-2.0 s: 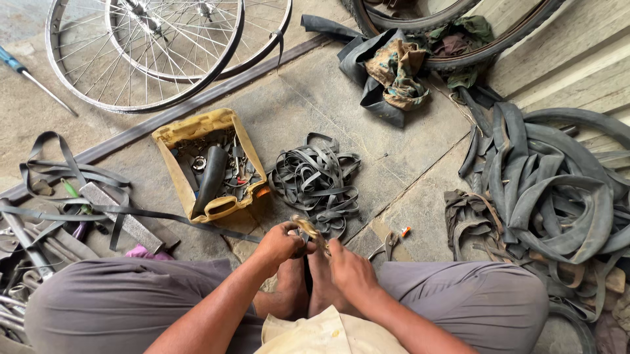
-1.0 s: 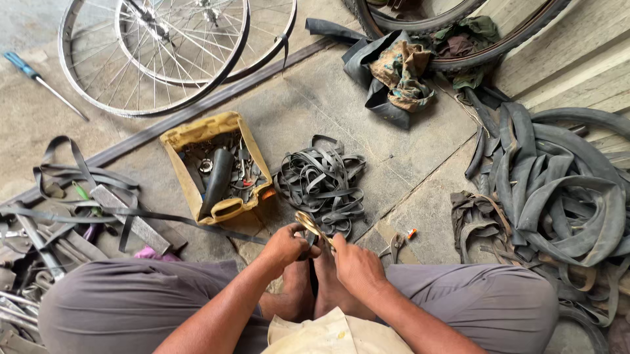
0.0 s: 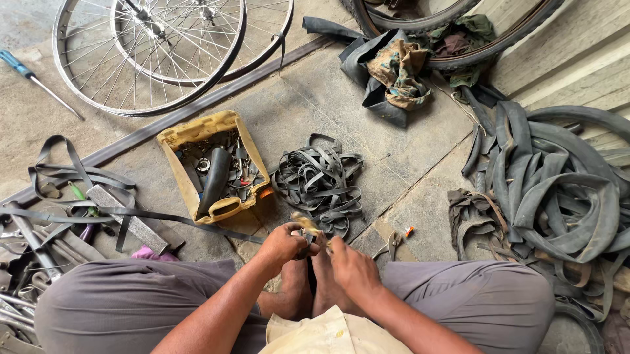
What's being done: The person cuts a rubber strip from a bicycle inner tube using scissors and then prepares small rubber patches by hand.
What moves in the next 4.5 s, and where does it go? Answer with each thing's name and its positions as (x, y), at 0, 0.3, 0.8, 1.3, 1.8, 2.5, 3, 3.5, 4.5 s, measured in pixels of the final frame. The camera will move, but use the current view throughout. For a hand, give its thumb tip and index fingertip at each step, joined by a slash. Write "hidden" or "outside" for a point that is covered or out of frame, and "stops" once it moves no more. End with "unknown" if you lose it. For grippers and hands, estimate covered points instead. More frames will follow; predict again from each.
brass-handled scissors: (321, 237) (319, 239) (320, 233) (320, 237) (323, 236) (319, 236) (323, 239) (357, 230) (448, 208)
long black rubber strip: (156, 215) (155, 216) (155, 213) (152, 215) (155, 214) (153, 214) (153, 215) (161, 213) (218, 210)
left hand: (304, 243)/(310, 230) (303, 242)/(310, 231) (304, 242)/(308, 226) (308, 246)/(311, 232) (309, 246)/(307, 228) (307, 240)/(312, 232) (304, 240)/(310, 228) (297, 224)/(298, 225) (167, 208)/(162, 209)
right hand: (334, 253)/(337, 243) (333, 255)/(336, 248) (336, 254)/(340, 247) (335, 251)/(340, 247) (332, 255)/(339, 242) (336, 252)/(338, 246) (337, 255)/(340, 248) (447, 206)/(449, 196) (379, 223)/(385, 228)

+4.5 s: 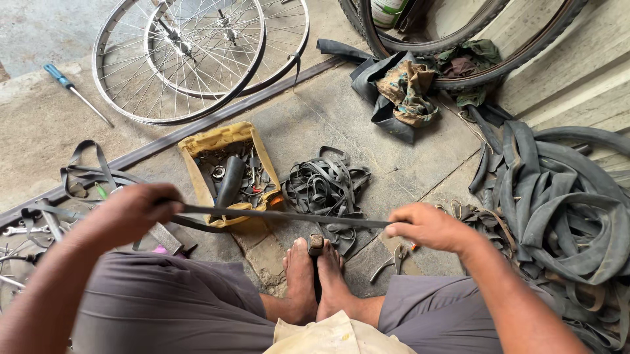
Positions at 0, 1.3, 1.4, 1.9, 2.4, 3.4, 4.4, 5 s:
long black rubber strip: (231, 212) (140, 223) (144, 223) (146, 223) (156, 226) stops
dark grey rubber strip: hidden hidden hidden hidden (353, 187) (468, 77) (342, 197) (333, 211)
left hand: (185, 208)/(180, 209) (296, 249)/(292, 249) (294, 252)/(291, 247) (296, 252)/(294, 261) (287, 238)/(291, 226) (282, 246)/(298, 247) (331, 231)/(326, 224) (322, 230)/(327, 237)
right hand: (388, 233)/(393, 238) (294, 254)/(290, 250) (296, 254)/(298, 258) (319, 242)/(321, 246) (350, 191)/(357, 186) (544, 51)/(551, 34) (345, 195)/(339, 184) (337, 216)/(326, 202)

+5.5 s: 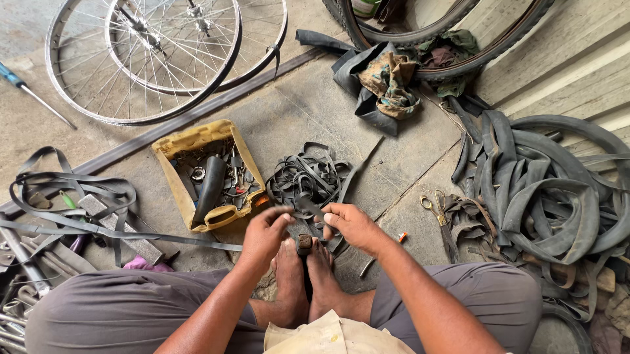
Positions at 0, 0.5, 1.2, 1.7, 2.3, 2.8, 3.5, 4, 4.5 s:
brass-handled scissors: (441, 219) (441, 219) (441, 219) (441, 219) (445, 220) (445, 223) (400, 196) (388, 190) (386, 198)
dark grey rubber strip: (309, 207) (324, 226) (312, 208) (303, 207) (279, 204) (289, 206) (292, 208) stops
left hand: (289, 216)/(293, 210) (316, 244)/(313, 251) (316, 234)/(319, 237) (297, 218)/(297, 215) (285, 216)/(285, 197) (296, 218)/(297, 203) (298, 218)/(299, 202) (301, 215)/(300, 194) (297, 217)/(299, 203)
right hand: (325, 218)/(317, 222) (332, 229)/(325, 226) (313, 183)/(304, 182) (341, 186)/(336, 168) (443, 231)/(450, 230) (438, 234)/(445, 234) (401, 191)/(403, 189) (379, 215)/(392, 203) (388, 218)/(394, 211)

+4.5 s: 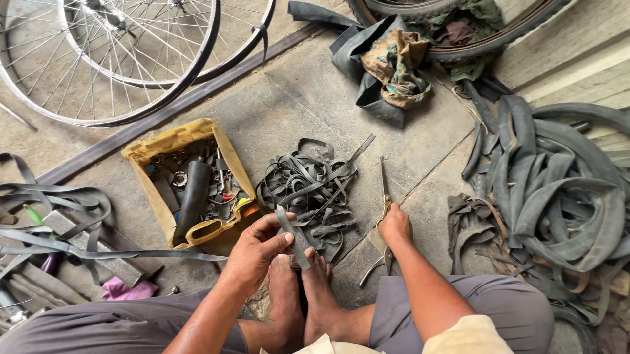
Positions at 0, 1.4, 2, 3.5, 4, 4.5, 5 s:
brass-handled scissors: (386, 200) (326, 287) (326, 289) (322, 283) (322, 285) (321, 288) (328, 295)
dark grey rubber strip: (288, 228) (303, 229) (299, 229) (292, 223) (283, 215) stops
left hand: (290, 236)/(293, 218) (307, 244)/(300, 208) (296, 233)/(295, 207) (297, 240)/(293, 200) (286, 226)/(281, 197) (286, 225)/(287, 202) (289, 225)/(287, 196)
right hand: (388, 219)/(393, 211) (317, 309)/(332, 295) (319, 309)/(332, 301) (315, 307)/(328, 293) (318, 307)/(328, 299) (317, 310)/(330, 300) (319, 314)/(334, 300)

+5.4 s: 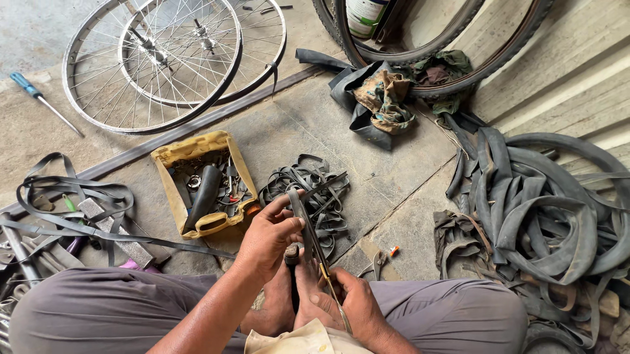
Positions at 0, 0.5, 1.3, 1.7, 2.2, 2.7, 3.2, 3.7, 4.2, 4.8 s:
brass-handled scissors: (323, 269) (326, 271) (339, 237) (340, 269) (331, 273) (332, 275) (330, 273) (332, 273) (347, 258) (347, 253)
dark grey rubber strip: (298, 209) (297, 210) (306, 215) (301, 210) (303, 210) (301, 210) (300, 211) (303, 213) (301, 212) (306, 237)
left hand: (302, 223)/(302, 193) (301, 222)/(302, 198) (311, 234)/(309, 205) (305, 227)/(299, 194) (307, 229)/(299, 196) (305, 226)/(302, 197) (305, 225)/(304, 194) (310, 233)/(308, 196) (310, 232)/(306, 196) (300, 224)/(298, 197)
right hand: (313, 298)/(323, 286) (314, 299)/(325, 285) (323, 267)/(327, 245) (328, 302)/(342, 278) (317, 300)/(327, 285) (317, 302)/(329, 290) (316, 303)/(328, 285) (317, 299)/(328, 282) (329, 281)/(340, 270) (331, 283)/(335, 260)

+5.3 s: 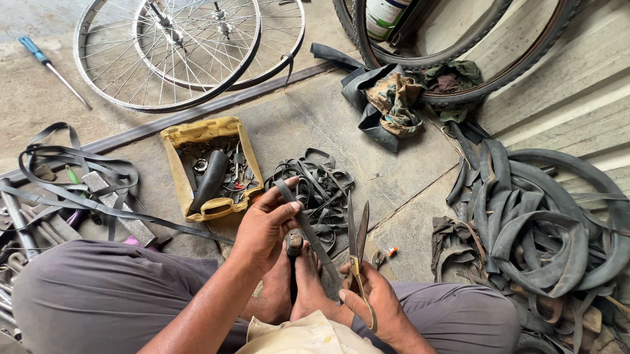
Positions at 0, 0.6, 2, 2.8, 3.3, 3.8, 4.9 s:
brass-handled scissors: (355, 265) (362, 266) (362, 274) (329, 266) (323, 266) stops
dark grey rubber strip: (307, 231) (295, 225) (281, 234) (294, 210) (293, 206) (288, 202) (282, 198)
left hand: (296, 205)/(295, 181) (261, 183)/(267, 170) (231, 175)/(263, 184) (289, 214)/(289, 186) (293, 212)/(291, 184) (291, 213)/(289, 183) (286, 204)/(290, 187)
right hand: (341, 294)/(342, 272) (353, 296)/(352, 275) (362, 309)/(354, 287) (320, 299)/(321, 274) (310, 298)/(316, 275) (307, 295)/(316, 276) (308, 299)/(321, 278)

